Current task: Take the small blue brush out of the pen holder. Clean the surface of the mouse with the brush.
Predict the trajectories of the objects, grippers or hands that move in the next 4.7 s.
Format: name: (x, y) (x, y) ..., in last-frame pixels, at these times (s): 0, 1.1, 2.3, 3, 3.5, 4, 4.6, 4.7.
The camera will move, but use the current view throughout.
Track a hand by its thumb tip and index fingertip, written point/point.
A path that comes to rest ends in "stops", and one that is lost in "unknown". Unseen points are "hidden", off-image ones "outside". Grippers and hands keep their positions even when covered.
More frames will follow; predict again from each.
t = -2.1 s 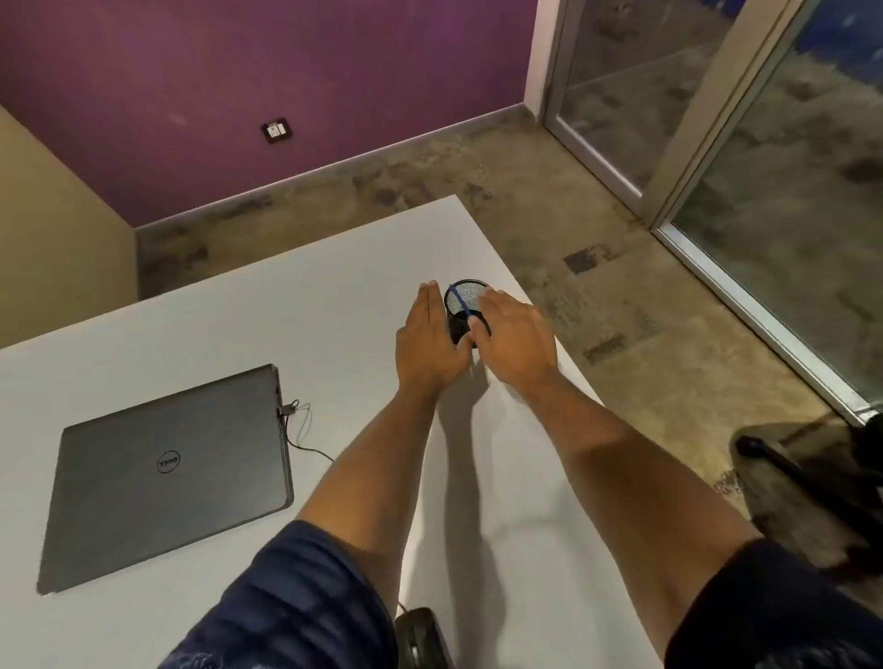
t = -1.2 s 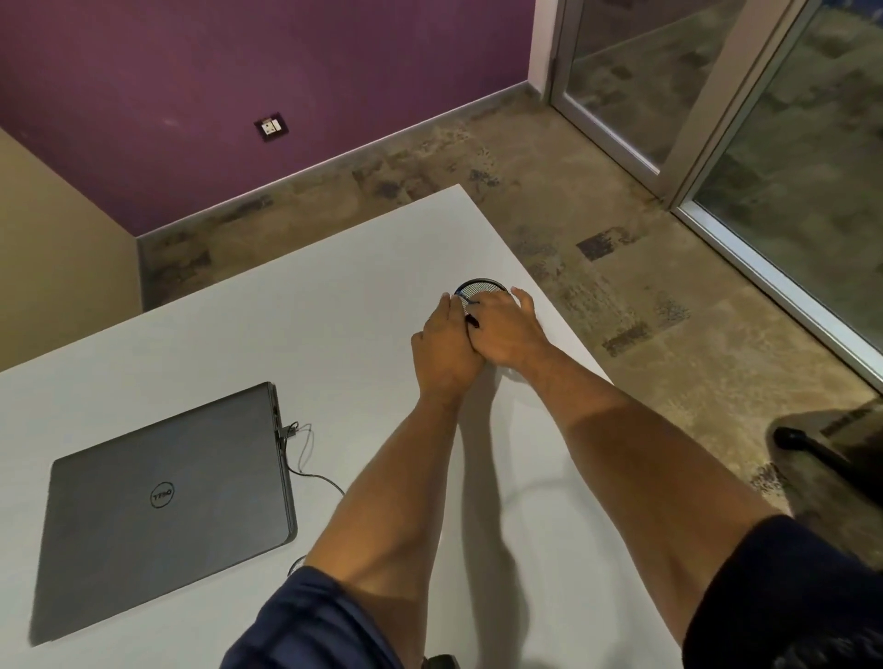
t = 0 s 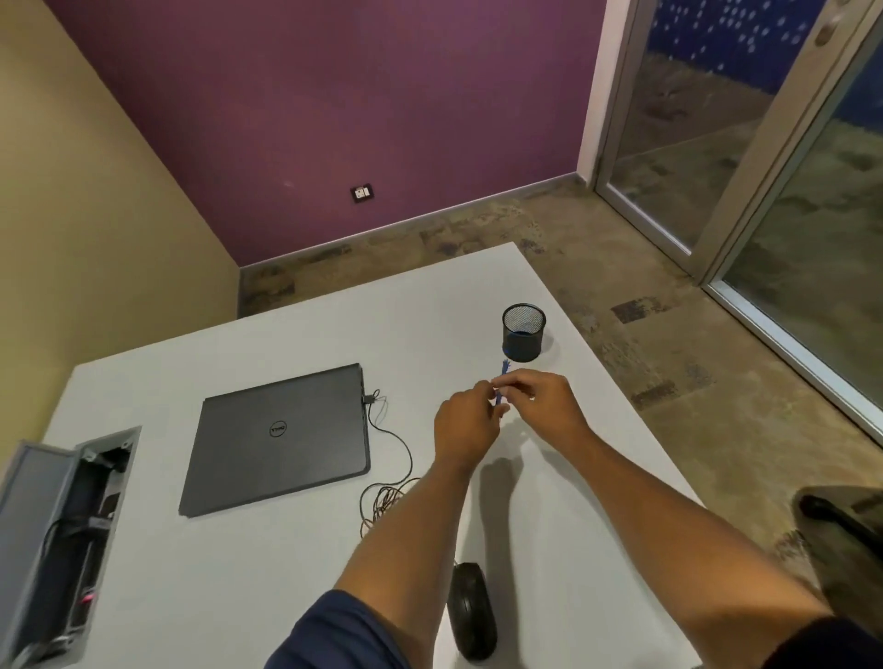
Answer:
small blue brush: (501, 383) (479, 575) (511, 566) (495, 577) (508, 570) (491, 571) (493, 561) (489, 568)
left hand: (501, 401)/(491, 395) (456, 580)/(456, 582) (462, 603)/(435, 578) outside/(454, 551) stops
right hand: (508, 392)/(496, 384) (485, 569)/(482, 576) (518, 563)/(517, 572) (497, 573)/(504, 586) (510, 563)/(516, 579) (493, 564)/(500, 581) (495, 553)/(507, 570) (492, 561)/(505, 574)

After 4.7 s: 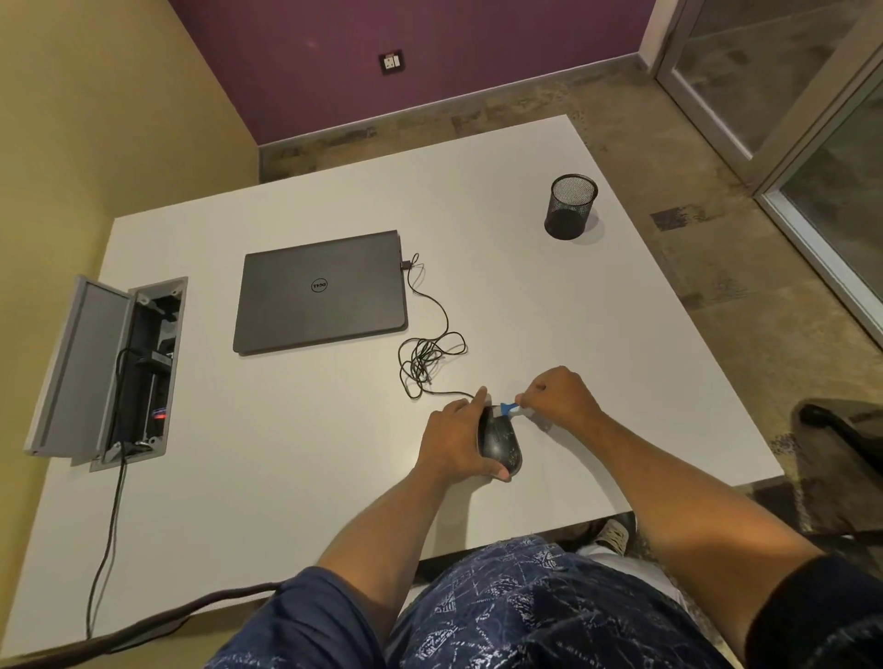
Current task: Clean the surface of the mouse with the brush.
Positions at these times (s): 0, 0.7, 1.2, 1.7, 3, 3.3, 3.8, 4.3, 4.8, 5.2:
small blue brush: (519, 406) (517, 406) (533, 409) (506, 392) (537, 405) (532, 409) (520, 415) (519, 411) (524, 398) (516, 400)
left hand: (513, 480)/(485, 391) (512, 472)/(478, 391) (509, 471)/(483, 414) (513, 472)/(470, 389) stops
right hand: (521, 402)/(533, 412) (521, 400)/(531, 413) (535, 405)/(548, 416) (506, 390)/(517, 400) (538, 401)/(549, 417) (532, 405)/(540, 417) (520, 410)/(527, 418) (521, 409)/(529, 416) (524, 394)/(527, 405) (518, 394)/(525, 404)

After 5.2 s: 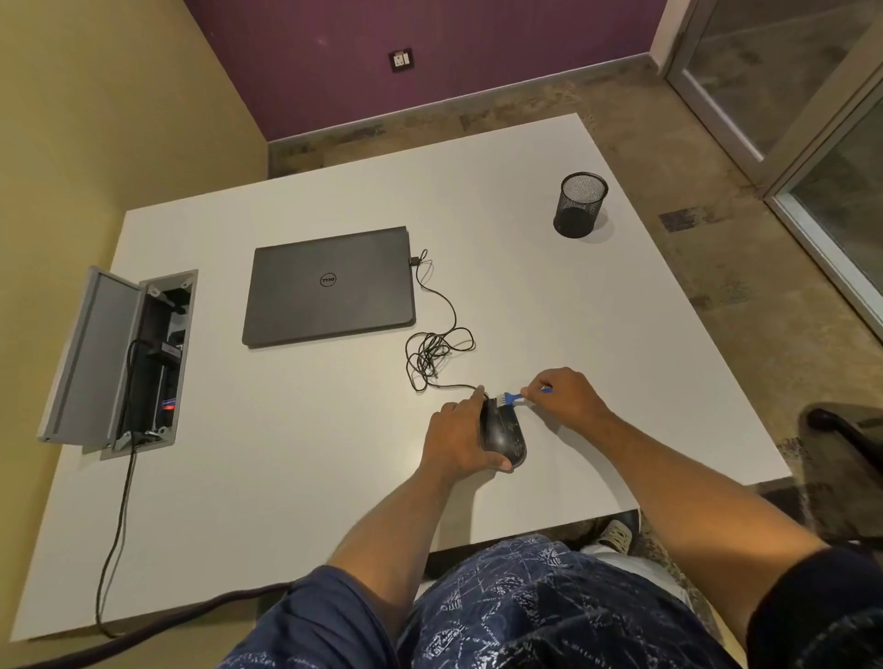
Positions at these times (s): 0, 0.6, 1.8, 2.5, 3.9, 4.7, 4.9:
small blue brush: (523, 396) (531, 415) (541, 424) (532, 418) (528, 413) (506, 392) (502, 395)
right hand: (526, 391)/(532, 401) (534, 412)/(539, 420) (541, 421)/(546, 433) (534, 414)/(539, 423) (529, 409)/(535, 416) (511, 387)/(511, 394) (506, 388)/(506, 394)

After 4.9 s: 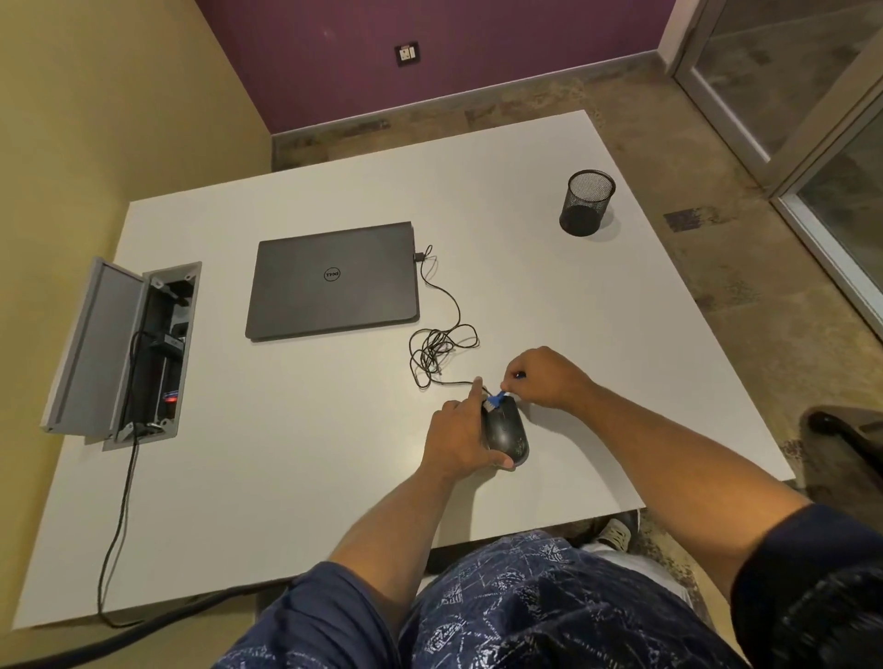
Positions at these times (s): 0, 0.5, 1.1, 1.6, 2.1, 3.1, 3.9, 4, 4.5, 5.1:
small blue brush: (506, 393) (506, 384) (505, 377) (510, 385) (503, 397) (496, 405) (501, 395) (497, 406) (506, 398) (519, 429)
left hand: (520, 466)/(475, 379) (520, 466)/(474, 379) (521, 468)/(477, 381) (520, 467)/(477, 381) (519, 466)/(477, 382) (518, 466)/(469, 381) (517, 464)/(471, 381) (517, 464)/(472, 382) (517, 464)/(473, 382) (509, 473)/(488, 397)
right hand: (510, 386)/(510, 392) (508, 379)/(512, 384) (510, 370)/(513, 376) (513, 379)/(518, 384) (513, 394)/(521, 397) (497, 400)/(507, 403) (502, 389)/(508, 393) (498, 403)/(506, 408) (506, 396)/(515, 402) (521, 428)/(530, 436)

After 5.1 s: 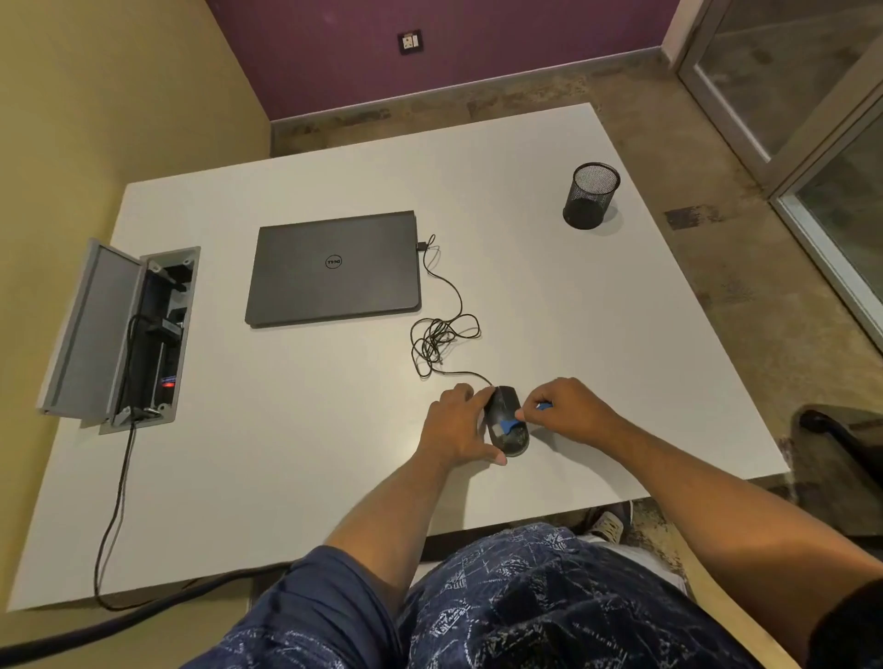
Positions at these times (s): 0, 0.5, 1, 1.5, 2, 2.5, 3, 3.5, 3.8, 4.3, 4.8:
small blue brush: (520, 418) (512, 414) (529, 417) (544, 426) (537, 421) (552, 427) (559, 429) (553, 433) (552, 442) (557, 434) (533, 395)
left hand: (510, 462)/(489, 387) (499, 463)/(485, 387) (493, 443)/(484, 386) (495, 412)/(486, 388) (496, 413)/(486, 387) (496, 413)/(485, 388) (497, 414)/(486, 387) (496, 415)/(485, 388) (495, 416)/(486, 388) (497, 415)/(486, 388) (508, 428)/(484, 395)
right hand: (522, 417)/(531, 425) (513, 413)/(522, 422) (530, 415)/(535, 424) (544, 422)/(549, 435) (539, 419)/(541, 429) (551, 425)/(555, 437) (561, 426)/(562, 437) (553, 428)/(557, 440) (552, 438)/(554, 448) (556, 429)/(559, 440) (538, 388)/(541, 407)

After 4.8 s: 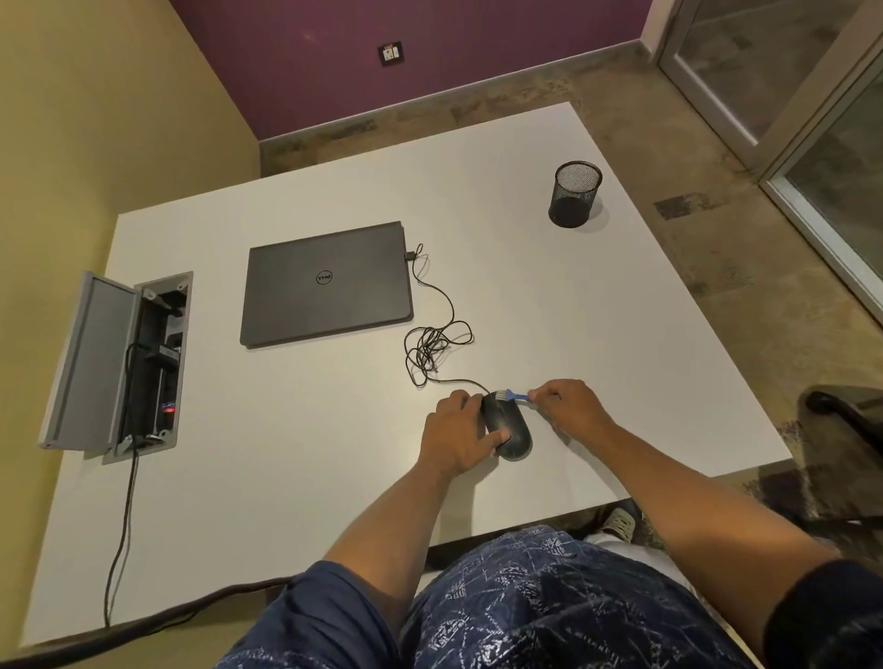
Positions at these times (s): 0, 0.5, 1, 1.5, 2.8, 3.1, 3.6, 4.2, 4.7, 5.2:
small blue brush: (528, 397) (544, 380) (513, 399) (538, 394) (507, 375) (501, 372) (509, 373) (511, 422) (532, 437) (545, 447)
left hand: (505, 432)/(480, 400) (506, 432)/(481, 399) (524, 449)/(480, 410) (518, 450)/(484, 397) (521, 454)/(506, 417) (516, 458)/(512, 419) (508, 451)/(501, 424) (484, 435)/(501, 395) (477, 436)/(498, 400) (478, 438)/(498, 400)
right hand: (533, 390)/(537, 409) (546, 376)/(552, 395) (514, 395)/(521, 405) (540, 388)/(544, 399) (508, 370)/(515, 378) (501, 366)/(507, 372) (511, 367)/(515, 376) (510, 418)/(524, 426) (529, 434)/(543, 442) (541, 440)/(553, 446)

